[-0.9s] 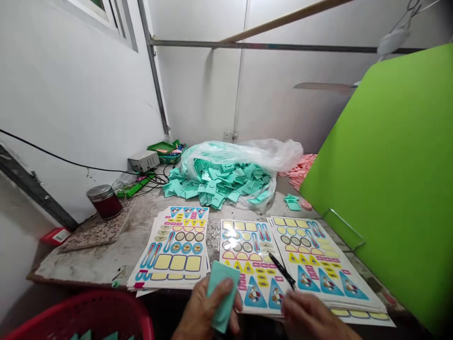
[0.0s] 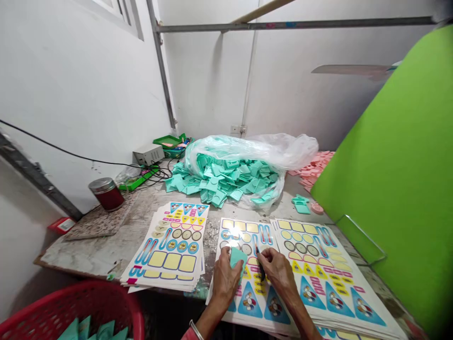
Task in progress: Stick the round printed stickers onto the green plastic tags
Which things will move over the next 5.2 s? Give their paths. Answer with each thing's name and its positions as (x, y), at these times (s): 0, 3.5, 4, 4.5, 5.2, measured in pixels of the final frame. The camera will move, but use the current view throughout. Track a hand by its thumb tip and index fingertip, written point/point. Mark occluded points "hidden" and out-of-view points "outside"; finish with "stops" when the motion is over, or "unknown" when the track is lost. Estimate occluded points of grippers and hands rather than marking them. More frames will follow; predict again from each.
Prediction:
green plastic tags: (238, 259) hidden (236, 269) stops
sticker sheet stack, round stickers used up: (324, 271) (365, 282) (326, 259) (296, 241) (296, 241)
sticker sheet stack, several round stickers remaining: (172, 246) (172, 246) (172, 246) (172, 246) (160, 246)
left hand: (240, 259)/(234, 249) (321, 222)/(321, 217) (224, 205)/(223, 205) (135, 288)/(135, 292) (128, 273)/(125, 283)

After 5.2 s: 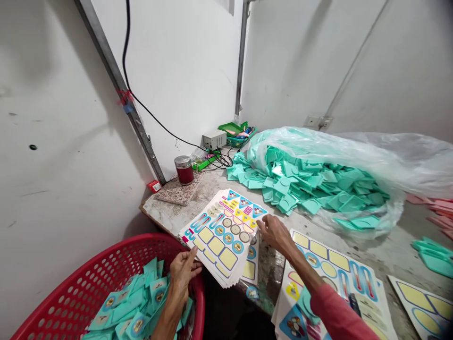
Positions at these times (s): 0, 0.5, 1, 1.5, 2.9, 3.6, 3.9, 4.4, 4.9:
sticker sheet stack, several round stickers remaining: (225, 233) (224, 240) (216, 226) (232, 216) (241, 217) (239, 226) (238, 226) (226, 249) (233, 255)
left hand: (200, 248)/(196, 254) (214, 258)/(210, 258) (208, 250)/(201, 244) (211, 226)/(197, 216) (193, 215)/(198, 219) (209, 246)/(202, 237) (209, 248)/(205, 249) (210, 263)/(201, 252) (216, 275)/(210, 262)
right hand: (258, 221)/(260, 223) (234, 209)/(244, 208) (255, 204)/(248, 201) (264, 204)/(260, 196) (282, 181)/(277, 192) (296, 193)/(281, 201) (289, 197)/(275, 201) (239, 197)/(244, 200) (338, 233)/(326, 237)

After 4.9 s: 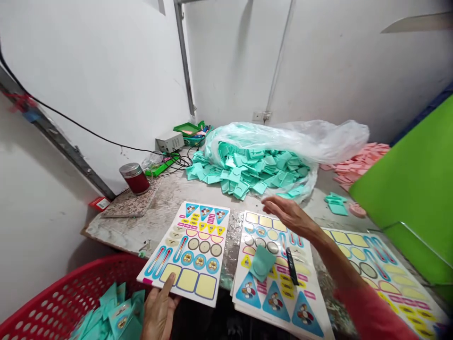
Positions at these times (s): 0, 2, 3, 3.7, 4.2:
black tweezers: (292, 265) (275, 285) (179, 281) (191, 292) (182, 298)
sticker sheet stack, two round stickers remaining: (276, 272) (226, 252) (155, 250) (164, 261) (157, 265)
sticker sheet stack, several round stickers remaining: (191, 250) (210, 251) stops
left hand: (177, 275)/(171, 265) (185, 272)/(185, 237) (121, 262)/(124, 243) (125, 275)/(130, 255) (118, 283)/(122, 263)
right hand: (266, 205)/(261, 210) (244, 269)/(241, 258) (172, 273)/(176, 267) (185, 280)/(188, 274) (176, 288)/(179, 281)

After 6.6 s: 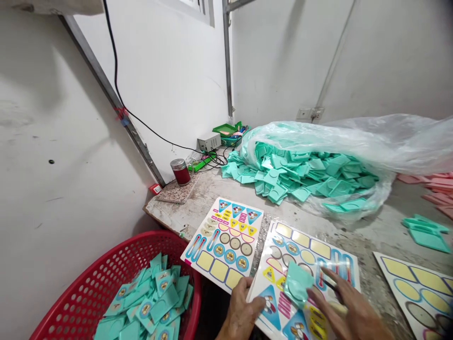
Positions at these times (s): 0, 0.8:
left hand: (268, 301)/(263, 286) (217, 251)/(215, 243)
right hand: (307, 291)/(312, 266) (296, 290)/(298, 265)

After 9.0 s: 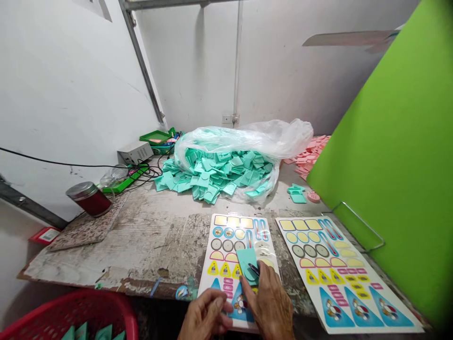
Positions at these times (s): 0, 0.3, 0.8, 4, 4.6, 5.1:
green plastic tags: (248, 265) (244, 267) (213, 261) (255, 295) (197, 255) hidden
black tweezers: (254, 271) (257, 274) (301, 291) (275, 283) (301, 296) (289, 291)
right hand: (247, 275)/(257, 262) (242, 279)/(252, 266) (286, 281)/(292, 278) (262, 276)/(259, 286) (289, 286)/(290, 282) (279, 282)/(284, 281)

